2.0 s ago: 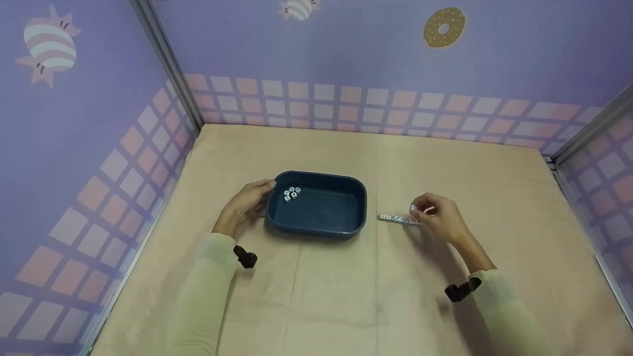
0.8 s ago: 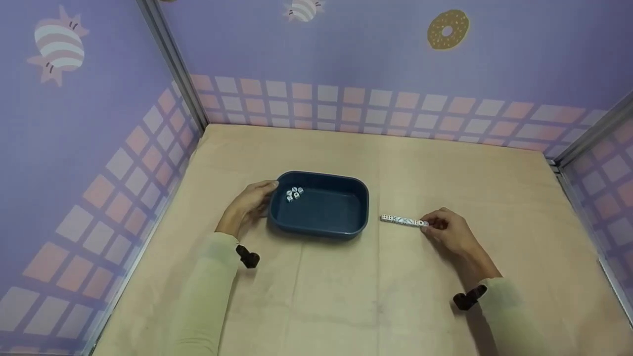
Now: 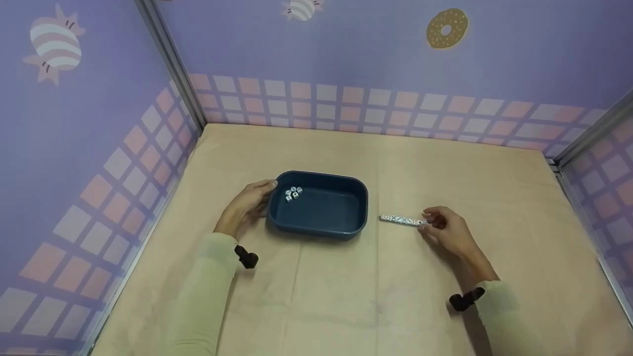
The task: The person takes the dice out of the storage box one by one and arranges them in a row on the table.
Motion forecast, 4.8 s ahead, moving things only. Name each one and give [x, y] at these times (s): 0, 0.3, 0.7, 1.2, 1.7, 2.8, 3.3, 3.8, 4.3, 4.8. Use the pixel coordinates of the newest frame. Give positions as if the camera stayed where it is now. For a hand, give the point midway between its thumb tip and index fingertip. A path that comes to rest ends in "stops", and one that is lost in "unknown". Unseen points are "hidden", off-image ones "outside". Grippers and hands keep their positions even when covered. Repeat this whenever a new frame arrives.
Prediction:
small white die: [289, 198] [289, 198] [289, 198] [289, 198] [289, 198] hidden [290, 203] [293, 206] [298, 211] [334, 206]
right hand: [418, 214] [409, 204] [365, 187] [316, 175] [291, 177] [284, 197] [286, 200] [289, 202] [294, 206] [330, 203]

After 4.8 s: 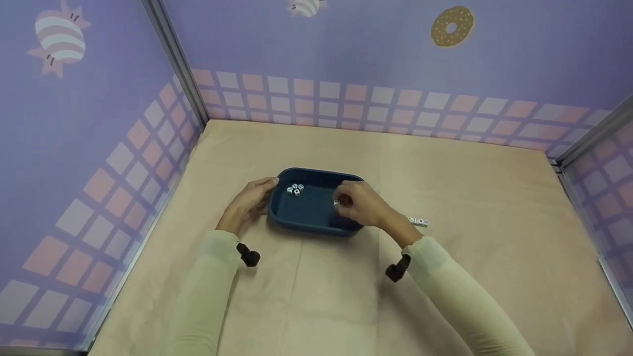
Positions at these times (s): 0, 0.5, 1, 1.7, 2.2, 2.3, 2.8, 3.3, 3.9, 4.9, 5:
small white die: [336, 203] [391, 198] [432, 214] [431, 222] stops
right hand: [332, 200] [385, 196] [425, 212] [426, 220] [423, 219] [423, 219] [422, 215] [388, 196] [324, 177] [294, 188] [293, 190]

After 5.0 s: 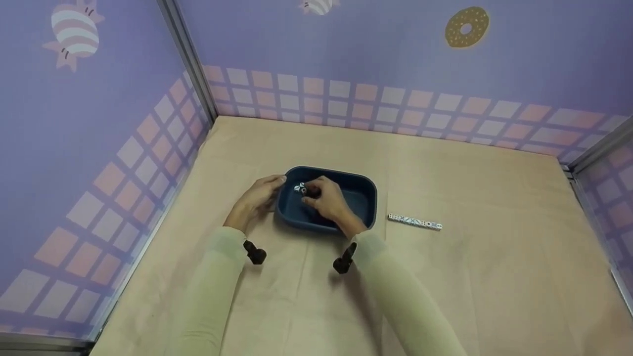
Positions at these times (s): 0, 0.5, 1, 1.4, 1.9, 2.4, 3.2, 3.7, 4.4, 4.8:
small white die: [304, 190] [304, 191] [306, 200] [307, 202] [310, 198] [341, 183] [422, 206] [449, 224] [444, 226] [445, 227]
right hand: [300, 188] [300, 192] [303, 197] [303, 199] [305, 195] [335, 182] [416, 203] [445, 221] [437, 222] [436, 223]

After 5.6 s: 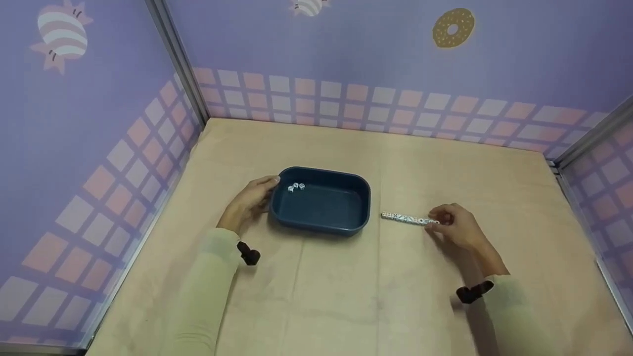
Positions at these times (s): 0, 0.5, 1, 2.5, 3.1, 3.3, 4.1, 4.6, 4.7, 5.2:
small white die: [302, 186] [302, 186] [302, 186] [302, 196] [301, 199] [317, 196] [429, 199] [443, 222] stops
right hand: [425, 215] [372, 182] [319, 175] [299, 192] [298, 194] [313, 193] [423, 196] [439, 219] [437, 219] [434, 222]

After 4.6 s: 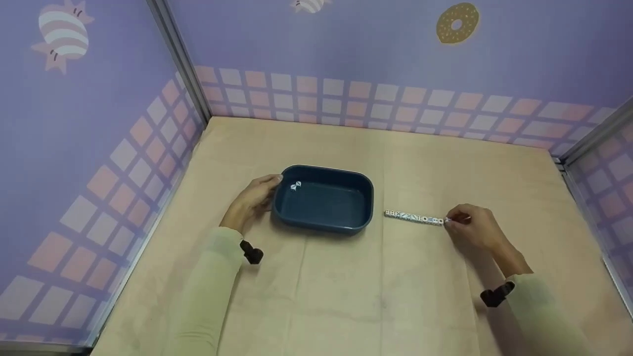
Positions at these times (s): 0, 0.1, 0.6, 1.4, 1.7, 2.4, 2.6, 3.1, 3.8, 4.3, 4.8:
small white die: [299, 183] [299, 183] [299, 183] [299, 183] [299, 183] [299, 183] [299, 183] [299, 183] [298, 184] [302, 196] [302, 199]
right hand: [443, 217] [441, 217] [438, 219] [434, 212] [408, 200] [339, 169] [322, 167] [298, 176] [294, 183] [297, 193] [297, 196]

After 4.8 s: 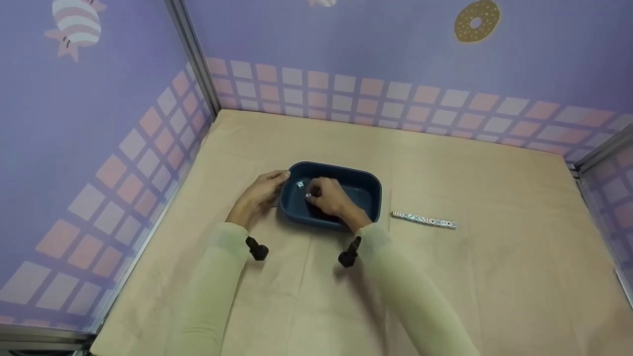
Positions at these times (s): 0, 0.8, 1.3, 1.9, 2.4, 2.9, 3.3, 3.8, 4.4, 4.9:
small white die: [309, 196] [366, 189] [430, 196] [466, 220] [460, 225] stops
right hand: [304, 193] [361, 187] [424, 193] [461, 217] [454, 222] [451, 222] [450, 222] [414, 196] [340, 179] [311, 165]

